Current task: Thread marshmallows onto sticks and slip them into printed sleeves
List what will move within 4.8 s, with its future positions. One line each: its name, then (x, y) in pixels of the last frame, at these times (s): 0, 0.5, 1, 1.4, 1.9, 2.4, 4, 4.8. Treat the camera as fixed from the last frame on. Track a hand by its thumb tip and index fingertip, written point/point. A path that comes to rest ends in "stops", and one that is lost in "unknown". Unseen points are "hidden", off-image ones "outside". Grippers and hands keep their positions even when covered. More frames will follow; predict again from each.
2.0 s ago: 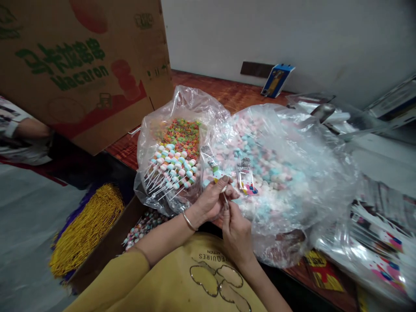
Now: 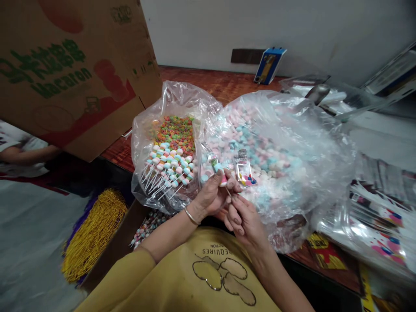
marshmallow skewer in printed sleeve: (219, 172) (215, 175) (216, 177) (219, 177) (225, 175) (218, 175) (218, 172) (223, 204)
left hand: (225, 170)/(230, 178) (211, 146)/(212, 148) (217, 154)/(219, 160) (222, 154)/(221, 162) (228, 167)/(229, 163) (231, 168)/(224, 169) (222, 158)/(222, 157) (236, 192)/(232, 193)
right hand: (231, 194)/(228, 203) (231, 206)/(227, 200) (231, 198)/(225, 203) (225, 199)/(221, 204) (232, 192)/(224, 199) (232, 197)/(231, 195) unknown

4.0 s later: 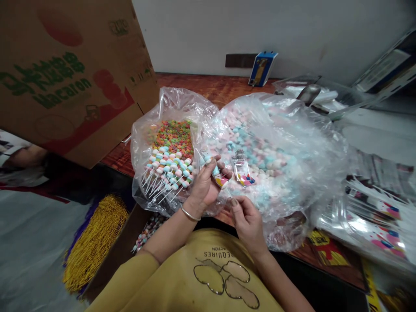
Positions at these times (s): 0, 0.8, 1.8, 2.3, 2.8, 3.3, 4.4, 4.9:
marshmallow skewer in printed sleeve: (216, 172) (222, 204) (230, 174) (241, 181) (246, 186) (245, 183) (236, 186) (236, 191)
left hand: (219, 159)/(219, 158) (233, 192)/(230, 193) (243, 186)/(244, 188) (253, 203)/(250, 214) (269, 211)/(256, 217) (259, 203)/(246, 207) (249, 204)/(245, 202) (249, 212)/(250, 206)

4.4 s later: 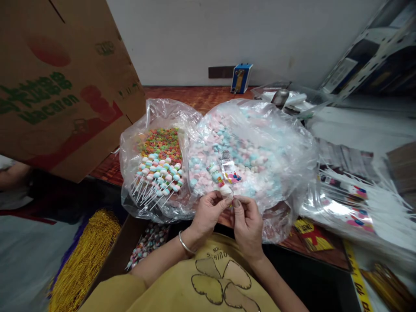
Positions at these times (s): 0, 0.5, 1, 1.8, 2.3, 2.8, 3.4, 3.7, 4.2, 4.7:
marshmallow skewer in printed sleeve: (221, 183) (221, 187) (227, 204) (254, 193) (257, 190) (268, 192) (270, 191) (263, 188) (266, 189) (277, 193)
gold twist tie: hidden hidden hidden (293, 234) (304, 232) (270, 217) (275, 209) (276, 208) (268, 210) (263, 197)
left hand: (233, 198)/(230, 197) (233, 205)/(235, 201) (239, 219)/(235, 224) (259, 209)/(254, 212) (262, 208)/(255, 210) (272, 211)/(268, 214) (274, 210)/(270, 213) (270, 207)/(266, 209) (271, 207)/(269, 211) (251, 197)/(254, 205)
right hand: (237, 202)/(235, 201) (233, 200)/(229, 203) (239, 217)/(233, 225) (299, 238)/(292, 239) (305, 234)/(299, 233) (278, 217)/(274, 218) (287, 216)/(282, 217) (288, 221)/(284, 216) (267, 213)/(263, 215) (267, 217)/(263, 218)

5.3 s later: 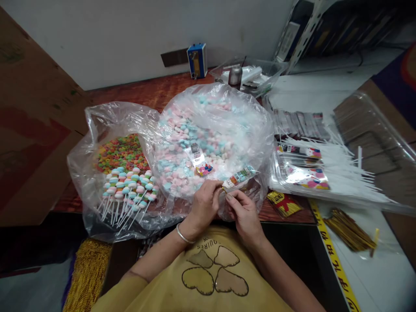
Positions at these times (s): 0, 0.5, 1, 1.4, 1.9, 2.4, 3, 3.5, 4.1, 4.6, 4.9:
marshmallow skewer in printed sleeve: (238, 179) (231, 171) (239, 182) (220, 209) (212, 222) (209, 234) (204, 228) (204, 220) (207, 166) (207, 165) (203, 168)
gold twist tie: (224, 187) (225, 189) (224, 193) (223, 196) (221, 200) (217, 203) (208, 201) (201, 195) (197, 179) (199, 181) (199, 182)
left hand: (219, 189)/(224, 186) (226, 188)/(221, 190) (226, 191)/(225, 191) (217, 200)/(225, 212) (221, 197)/(228, 193) (219, 203)/(221, 192) (201, 203)/(210, 195) (196, 194)/(206, 195) (196, 180)/(199, 184) (202, 185)/(203, 189) (201, 186)/(201, 190)
right hand: (226, 195)/(228, 204) (225, 193)/(227, 186) (226, 194)/(228, 195) (221, 202)/(224, 204) (220, 194)/(223, 198) (216, 200)/(217, 206) (205, 204)/(212, 213) (206, 199)/(206, 203) (207, 186)/(206, 181) (206, 183)/(206, 182) (202, 187)/(205, 188)

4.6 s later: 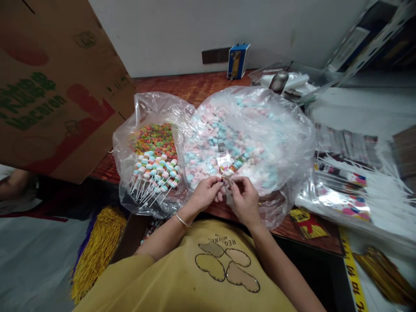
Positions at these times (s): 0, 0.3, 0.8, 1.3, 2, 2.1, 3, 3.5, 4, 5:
marshmallow skewer in printed sleeve: (235, 166) (231, 167) (241, 170) (242, 173) (243, 170) (243, 169) (231, 166) (235, 166) (233, 166) (237, 199)
left hand: (227, 183)/(225, 187) (224, 184)/(223, 187) (225, 187)/(230, 190) (229, 184)/(231, 191) (224, 188)/(233, 181) (222, 186)/(232, 178) (227, 181)/(226, 182) (226, 181)/(226, 180) (220, 183)/(225, 185) (223, 185)/(234, 181)
right hand: (230, 182)/(230, 181) (228, 185)/(229, 186) (228, 183)/(230, 183) (228, 184)/(231, 184) (227, 178)/(231, 187) (228, 178)/(231, 186) (229, 184)/(227, 186) (225, 182)/(225, 185) (229, 184)/(228, 190) (224, 188)/(225, 191)

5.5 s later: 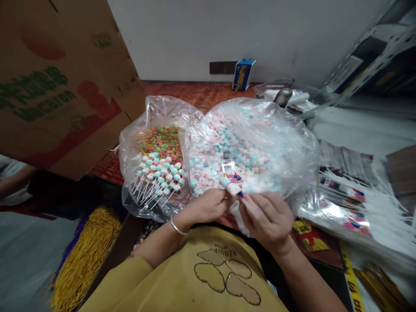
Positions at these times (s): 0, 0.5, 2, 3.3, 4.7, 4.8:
left hand: (239, 203)/(249, 202) (221, 195)/(235, 196) (227, 229)/(239, 225) (226, 178)/(231, 177) (212, 180)/(210, 188) (206, 181)/(205, 189)
right hand: (240, 204)/(234, 202) (234, 198)/(231, 202) (244, 229)/(239, 232) (238, 173)/(239, 180) (225, 192)/(219, 189) (220, 193)/(216, 191)

